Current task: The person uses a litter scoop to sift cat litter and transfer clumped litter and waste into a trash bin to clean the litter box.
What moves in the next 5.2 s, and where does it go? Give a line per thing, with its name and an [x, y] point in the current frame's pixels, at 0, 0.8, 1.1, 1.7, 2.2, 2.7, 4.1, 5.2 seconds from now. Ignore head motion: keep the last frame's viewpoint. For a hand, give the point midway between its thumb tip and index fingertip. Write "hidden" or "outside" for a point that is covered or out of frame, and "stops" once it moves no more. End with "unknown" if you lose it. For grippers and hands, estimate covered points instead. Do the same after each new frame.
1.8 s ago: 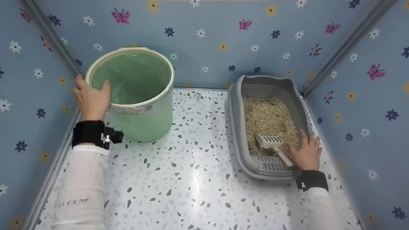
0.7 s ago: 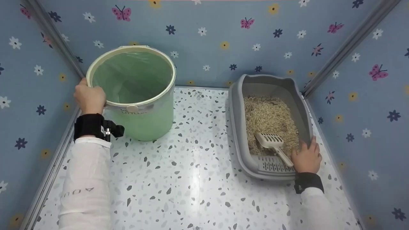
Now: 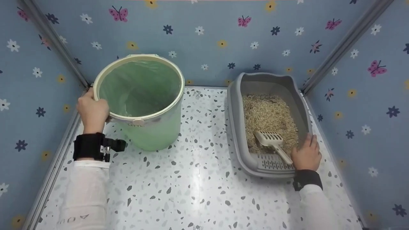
green trash bin with liner: [141, 102] [149, 109] [153, 113] [158, 116] stops
beige slotted litter scoop: [273, 141] [273, 141] [273, 141] [273, 141] [273, 141] [271, 140] [272, 139] [285, 128]
left hand: [95, 92] [99, 101] [104, 104] [109, 108] stops
right hand: [298, 136] [299, 137] [299, 137] [299, 137] [298, 134] [274, 145] [274, 147] [291, 132]

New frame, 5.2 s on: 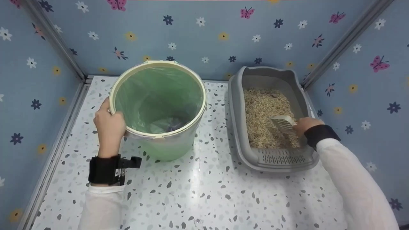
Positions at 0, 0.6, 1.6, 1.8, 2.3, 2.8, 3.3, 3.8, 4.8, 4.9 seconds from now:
beige slotted litter scoop: [286, 123] [294, 129] [287, 123] [281, 121] [264, 124] [243, 141] [234, 152] stops
left hand: [111, 102] [111, 102] [189, 132] [209, 143] [219, 140] [217, 138] [216, 143] [214, 143] [215, 148] [215, 148]
right hand: [292, 127] [299, 130] [296, 126] [293, 125] [276, 130] [257, 145] [250, 155] [248, 152] [252, 148] [252, 148]

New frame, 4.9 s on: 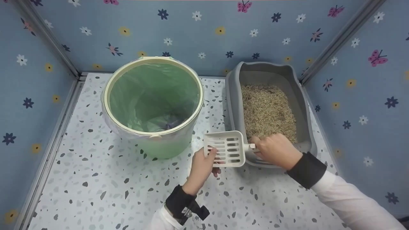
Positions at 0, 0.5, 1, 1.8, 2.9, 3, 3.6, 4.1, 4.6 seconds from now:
beige slotted litter scoop: [229, 149] [241, 140] [270, 126] [288, 129] [286, 132] [285, 132] [270, 135] [258, 134] [258, 134]
left hand: [213, 145] [193, 144] [149, 146] [94, 99] [104, 94] stops
right hand: [250, 145] [260, 138] [290, 128] [307, 127] [304, 123] [302, 124] [285, 132] [269, 131] [266, 132]

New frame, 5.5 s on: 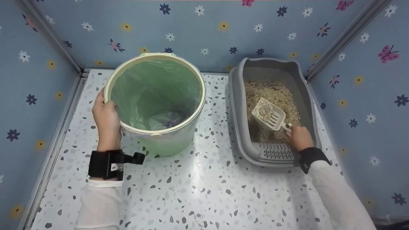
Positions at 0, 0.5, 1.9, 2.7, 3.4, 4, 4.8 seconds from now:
beige slotted litter scoop: [272, 116] [278, 109] [282, 116] [279, 118] [282, 118] [286, 113] [252, 81]
clumps of cat litter: [265, 111] [273, 107] [279, 120] [281, 116] [283, 113] [288, 107] [251, 73]
right hand: [284, 129] [285, 125] [300, 123] [287, 133] [297, 129] [301, 122] [277, 85]

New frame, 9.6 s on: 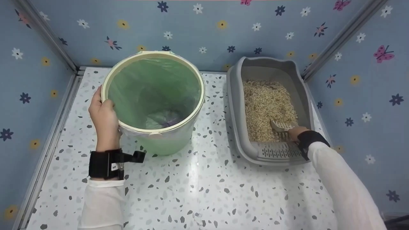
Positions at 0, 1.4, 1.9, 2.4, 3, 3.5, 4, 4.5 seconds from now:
beige slotted litter scoop: [282, 127] hidden [278, 112] [279, 107] [281, 100] [284, 96] [292, 90] [293, 90]
clumps of cat litter: hidden hidden hidden hidden [279, 96] [283, 97] [290, 94] [291, 95]

